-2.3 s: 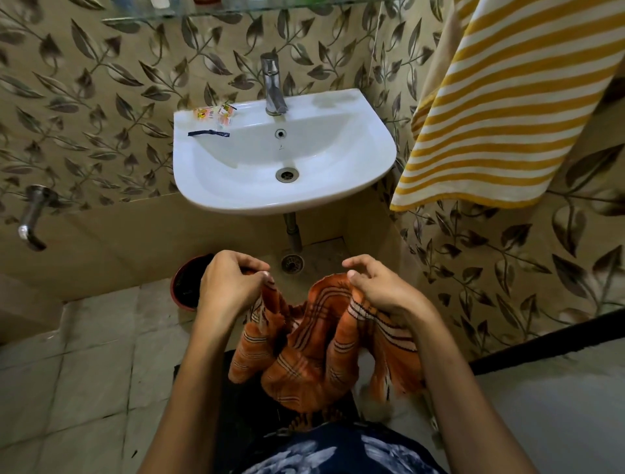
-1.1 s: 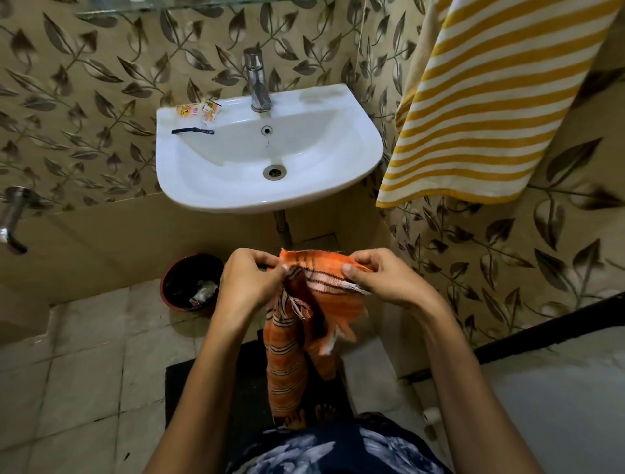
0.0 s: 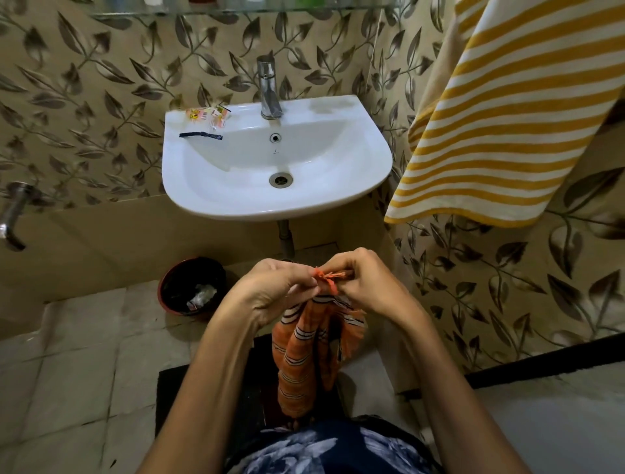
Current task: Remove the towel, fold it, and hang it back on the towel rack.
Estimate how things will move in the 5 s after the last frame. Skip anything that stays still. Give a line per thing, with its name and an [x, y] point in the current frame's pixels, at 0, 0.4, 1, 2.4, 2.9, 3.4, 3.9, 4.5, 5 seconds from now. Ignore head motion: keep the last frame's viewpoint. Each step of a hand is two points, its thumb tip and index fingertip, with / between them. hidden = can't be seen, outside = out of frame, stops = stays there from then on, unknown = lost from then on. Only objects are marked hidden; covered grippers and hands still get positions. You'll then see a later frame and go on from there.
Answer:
orange plaid towel: [308, 342] [316, 331] [321, 345] [318, 340] [344, 344] [358, 331] [334, 361] [332, 337] [343, 334]
left hand: [314, 285]/[325, 281] [336, 281]/[326, 290] [354, 292]/[352, 291] [321, 280]/[321, 278] [337, 287]/[340, 279] [342, 306]/[330, 308] [337, 270]/[336, 279] [321, 283]/[317, 279] [324, 296]/[314, 308]
right hand: [319, 285]/[308, 274] [341, 246]/[333, 245] [354, 234]/[351, 233] [337, 280]/[339, 293] [372, 251]/[346, 249] [407, 235]/[391, 225] [317, 301]/[318, 244] [376, 236]/[391, 242] [422, 226]/[434, 230]

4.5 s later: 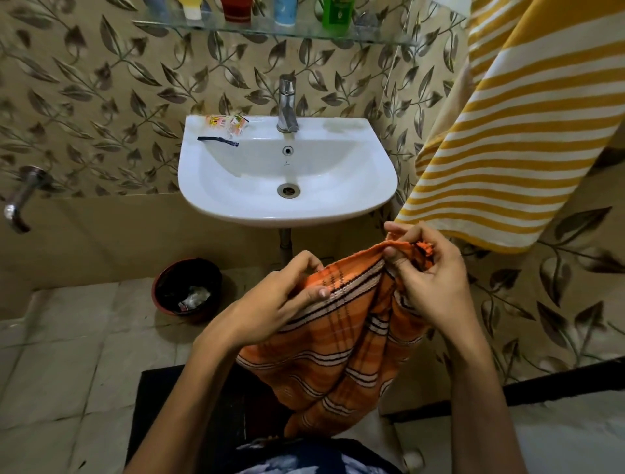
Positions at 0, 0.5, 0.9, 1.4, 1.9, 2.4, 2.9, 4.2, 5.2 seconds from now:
orange plaid towel: [337, 337] [347, 335] [333, 355] [310, 373] [325, 339] [303, 358] [311, 353] [296, 366] [305, 335]
left hand: [331, 285]/[327, 282] [333, 297]/[321, 309] [339, 306]/[329, 300] [321, 306]/[326, 303] [316, 296]/[290, 311] [348, 300]/[324, 309] [303, 287]/[284, 303] [299, 289]/[303, 295] [315, 283]/[311, 281]
right hand: [384, 247]/[399, 253] [426, 242]/[438, 246] [333, 297]/[325, 256] [309, 308]/[310, 306] [384, 256]/[375, 263] [334, 297]/[306, 264] [374, 271]/[356, 265] [325, 302]/[312, 256] [328, 260]/[342, 253]

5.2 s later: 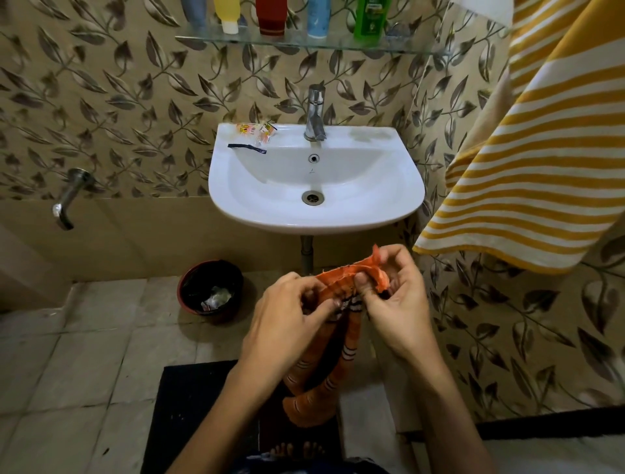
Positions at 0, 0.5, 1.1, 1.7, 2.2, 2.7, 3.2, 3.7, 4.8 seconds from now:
orange plaid towel: [327, 347] [337, 356] [320, 347] [351, 332] [312, 343] [310, 364] [284, 369] [306, 301] [406, 52]
left hand: [340, 295]/[335, 292] [334, 308]/[327, 318] [318, 303]/[324, 302] [268, 315]/[299, 299] [237, 340]/[272, 242] [259, 362]/[282, 274] [288, 289]/[258, 249] [274, 270]/[248, 213] outside
right hand: [353, 273]/[368, 266] [385, 279]/[361, 266] [357, 287]/[352, 286] [411, 267]/[413, 261] [369, 267]/[389, 269] [341, 279]/[343, 267] [281, 330]/[287, 313] [362, 239]/[363, 233] outside

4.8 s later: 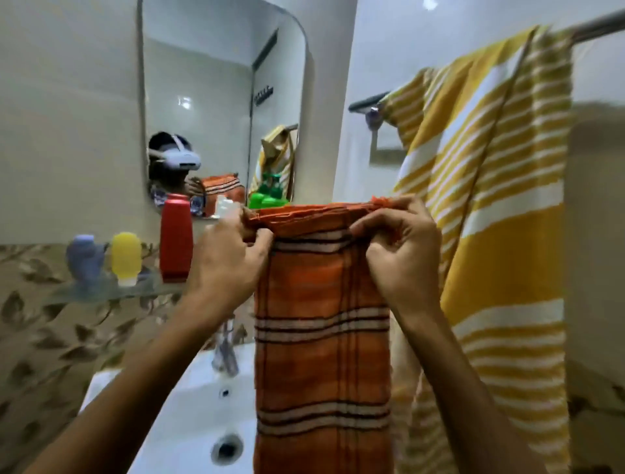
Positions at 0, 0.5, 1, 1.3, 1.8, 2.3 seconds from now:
orange plaid towel: [322, 342] [344, 214] [368, 168] [409, 166] [405, 175] [394, 173]
left hand: [268, 224]/[261, 224] [332, 136]/[296, 86] [392, 64]/[359, 31] [413, 66]/[398, 37] [386, 80]/[398, 65] [387, 92]/[386, 91]
right hand: [377, 239]/[349, 222] [367, 91]/[358, 75] [357, 67]/[412, 29] [396, 72]/[436, 39] [424, 71]/[435, 84] [406, 62]/[412, 73]

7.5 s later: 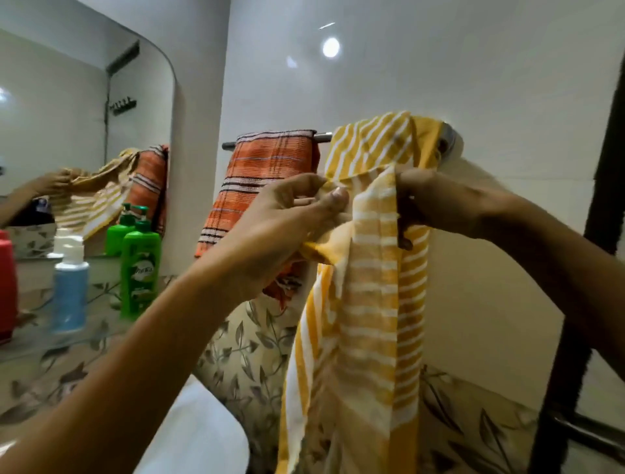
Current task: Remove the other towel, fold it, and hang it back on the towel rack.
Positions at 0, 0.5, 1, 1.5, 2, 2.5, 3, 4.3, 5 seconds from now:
yellow and white striped towel: [361, 293] [414, 399] outside outside outside outside outside hidden hidden
left hand: [348, 193]/[356, 197] [450, 380]/[452, 382] outside outside outside outside outside unknown
right hand: [363, 187]/[370, 206] [475, 412]/[429, 459] outside outside outside outside outside unknown

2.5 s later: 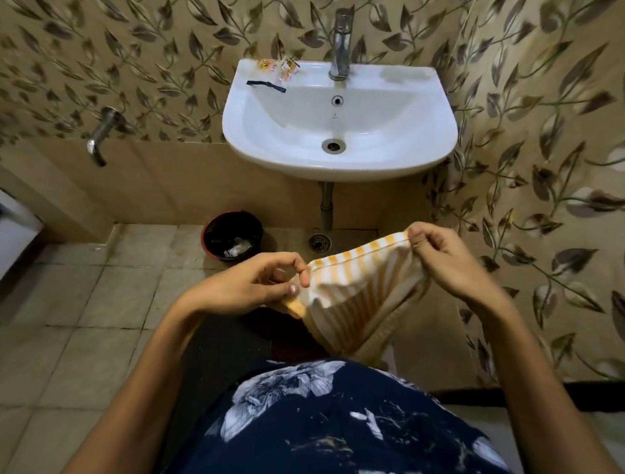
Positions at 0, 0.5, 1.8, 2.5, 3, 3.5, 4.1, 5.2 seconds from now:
yellow and white striped towel: [356, 298] [324, 342] [278, 354] [272, 312] [278, 359] [284, 330] [281, 361] [301, 362]
left hand: [302, 288]/[311, 288] [312, 285]/[324, 306] [284, 307]/[279, 343] [249, 264]/[267, 275] [282, 317]/[282, 340] [261, 286]/[278, 304] [291, 305]/[297, 329] [306, 309]/[314, 338]
right hand: [403, 222]/[405, 253] [314, 324]/[316, 302] [268, 335]/[274, 338] [289, 340]/[292, 349] [273, 343]/[277, 351] [285, 358]/[289, 358] [279, 329]/[281, 337] [293, 327]/[297, 332]

